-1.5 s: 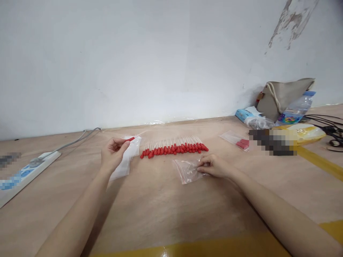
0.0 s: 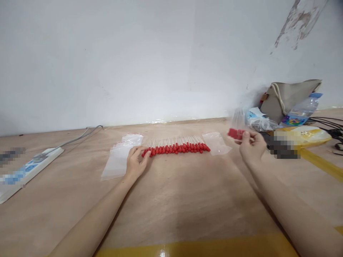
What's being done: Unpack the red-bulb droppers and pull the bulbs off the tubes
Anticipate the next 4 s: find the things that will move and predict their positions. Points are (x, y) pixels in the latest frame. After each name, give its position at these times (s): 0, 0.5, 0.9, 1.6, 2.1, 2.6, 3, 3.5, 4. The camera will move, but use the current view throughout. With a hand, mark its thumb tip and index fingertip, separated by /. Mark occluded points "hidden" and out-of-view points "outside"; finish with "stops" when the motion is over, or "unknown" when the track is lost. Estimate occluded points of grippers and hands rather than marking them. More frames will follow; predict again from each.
clear zip bag: (237, 127) (175, 171) (177, 174) (182, 172) (183, 174) (185, 177) (187, 181) (186, 173) (185, 170)
left hand: (150, 152)/(150, 150) (175, 169)/(178, 168) (174, 170)/(172, 161) (178, 180)/(175, 173) (176, 178)/(177, 173) (177, 174)/(176, 178) (168, 175)/(172, 176) (175, 181)/(179, 176) (175, 178)/(179, 174)
right hand: (245, 133)/(242, 132) (191, 165)/(195, 172) (185, 181)/(179, 168) (182, 171)/(172, 170) (175, 174)/(171, 175) (176, 172)/(172, 175) (181, 171)/(174, 168) (193, 182)/(194, 179) (193, 179)/(191, 176)

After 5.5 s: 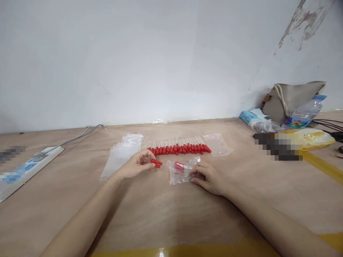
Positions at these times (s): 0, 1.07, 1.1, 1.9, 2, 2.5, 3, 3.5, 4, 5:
pair of red-bulb droppers: (159, 165) (174, 147) (174, 147) hidden hidden hidden hidden hidden hidden hidden
pair of red-bulb droppers: (181, 168) (180, 170) (180, 170) (182, 171) (182, 172) (180, 175) (180, 175) (149, 154) (157, 142) hidden
red-bulb dropper: (181, 164) (180, 164) (180, 164) (182, 167) (182, 167) (182, 171) (182, 171) (181, 170) (181, 170) (180, 175)
left hand: (156, 166)/(155, 161) (173, 152)/(178, 150) (174, 152)/(178, 150) (174, 175)/(177, 171) (176, 175)/(179, 170) (178, 178)/(176, 173) (175, 176)/(177, 175) (143, 152)/(144, 149) (153, 146)/(159, 145) (177, 176)/(178, 170)
right hand: (193, 180)/(191, 176) (193, 180)/(191, 177) (193, 180)/(191, 177) (194, 173)/(192, 169) (195, 175)/(192, 170) (194, 175)/(189, 170) (193, 175)/(189, 170) (194, 176)/(190, 170) (194, 176)/(190, 170) (194, 178)/(190, 175)

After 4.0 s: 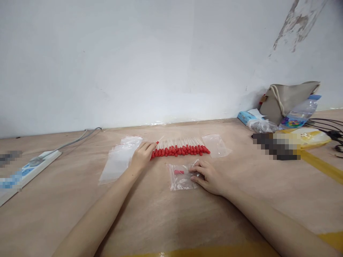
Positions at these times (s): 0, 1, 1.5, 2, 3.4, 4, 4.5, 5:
clear zip bag: (183, 177) (183, 179) (186, 177) (186, 176) (188, 175) (192, 176) (211, 153) (218, 146)
red-bulb dropper: (180, 172) (180, 177) (151, 155) (149, 152) hidden hidden hidden hidden
left hand: (152, 148)/(158, 147) (177, 179)/(177, 172) (148, 155)/(147, 153) (153, 154)/(151, 152) (180, 182)/(186, 170) (176, 178)/(179, 162) (176, 178)/(178, 161) unknown
right hand: (193, 178)/(189, 171) (193, 179)/(189, 176) (196, 178)/(192, 171) (196, 177)/(193, 171) (195, 180)/(191, 164) (203, 167)/(205, 166) (224, 148)/(225, 149) (228, 149)/(230, 147)

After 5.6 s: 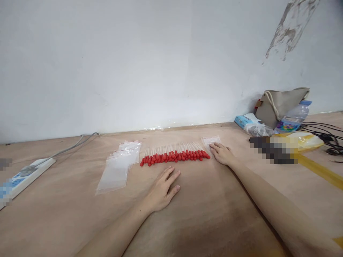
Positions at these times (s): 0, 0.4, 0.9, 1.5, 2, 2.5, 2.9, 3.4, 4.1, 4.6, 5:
red rubber bulb: hidden hidden (172, 155) (176, 175) (179, 179) (179, 182) (180, 181) (178, 182) (158, 168) (150, 175) (153, 172)
clear dropper tube: hidden hidden (171, 148) (188, 174) (188, 178) (188, 181) (188, 182) (187, 181) (190, 166) (176, 171) (176, 173)
left hand: (178, 188)/(180, 172) (170, 167)/(169, 162) (174, 154)/(174, 155) (171, 178)/(174, 176) (179, 180)/(182, 179) (177, 179)/(176, 186) (176, 180)/(174, 188) (175, 182)/(173, 189) (155, 170)/(158, 166) (152, 177)/(152, 174) (151, 177)/(151, 170)
right hand: (213, 148)/(210, 145) (195, 169)/(192, 168) (191, 179)/(188, 177) (188, 181)/(185, 169) (188, 179)/(184, 178) (188, 181)/(185, 181) (189, 180)/(185, 182) (191, 180)/(187, 183) (198, 170)/(192, 169) (179, 173)/(178, 179) (173, 182)/(174, 182)

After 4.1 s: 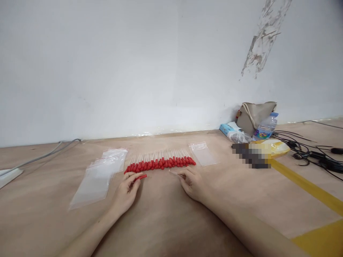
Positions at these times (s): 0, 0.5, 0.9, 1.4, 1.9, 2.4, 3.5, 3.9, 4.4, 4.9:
red rubber bulb: (142, 177) (133, 185) (136, 182) stops
clear dropper tube: (175, 173) (161, 179) (161, 182) stops
red rubber bulb: hidden hidden hidden (151, 165) (160, 181) (166, 192) (128, 178) (131, 183) stops
clear dropper tube: hidden hidden hidden (153, 156) (172, 178) (177, 191) (172, 174) (165, 180) (164, 182) (165, 183)
left hand: (140, 179)/(144, 175) (136, 187)/(137, 184) (135, 187)/(136, 180) (158, 165)/(154, 163) (155, 184)/(156, 181) (167, 197)/(169, 187) (129, 182)/(128, 176) (135, 186)/(130, 183) (130, 184)/(127, 183) (153, 164)/(149, 164)
right hand: (183, 177)/(177, 177) (165, 182)/(163, 188) (158, 191)/(159, 192) (172, 182)/(171, 181) (181, 186)/(180, 167) (176, 193)/(171, 189) (179, 179)/(169, 174) (170, 182)/(164, 185) (165, 188)/(163, 176) (165, 197)/(164, 180)

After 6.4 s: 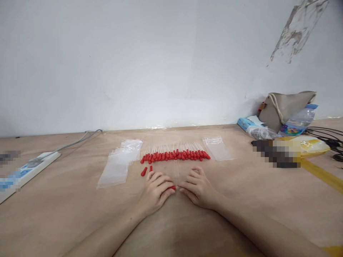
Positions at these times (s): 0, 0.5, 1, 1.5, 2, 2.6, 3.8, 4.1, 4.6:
red rubber bulb: (172, 188) (171, 194) (134, 163) (139, 172) hidden hidden (139, 171) stops
clear dropper tube: (182, 188) (181, 193) (186, 166) (179, 171) stops
red rubber bulb: hidden hidden hidden hidden (154, 155) (148, 157) (171, 188) (171, 190) (130, 165)
clear dropper tube: hidden hidden hidden hidden (155, 149) (152, 150) (181, 187) (181, 189) (189, 165)
left hand: (174, 190)/(176, 186) (169, 193)/(167, 198) (135, 165)/(134, 163) (141, 168)/(140, 169) (161, 155)/(157, 153) (153, 155)/(154, 157) (170, 188)/(170, 191) (166, 190)/(168, 194) (133, 167)/(133, 163)
right hand: (182, 188)/(179, 186) (188, 192)/(182, 191) (192, 173)/(187, 171) (184, 170)/(182, 166) (180, 167)/(181, 166) (181, 167)/(181, 166) (182, 187)/(180, 187) (186, 188)/(181, 188) (193, 169)/(188, 168)

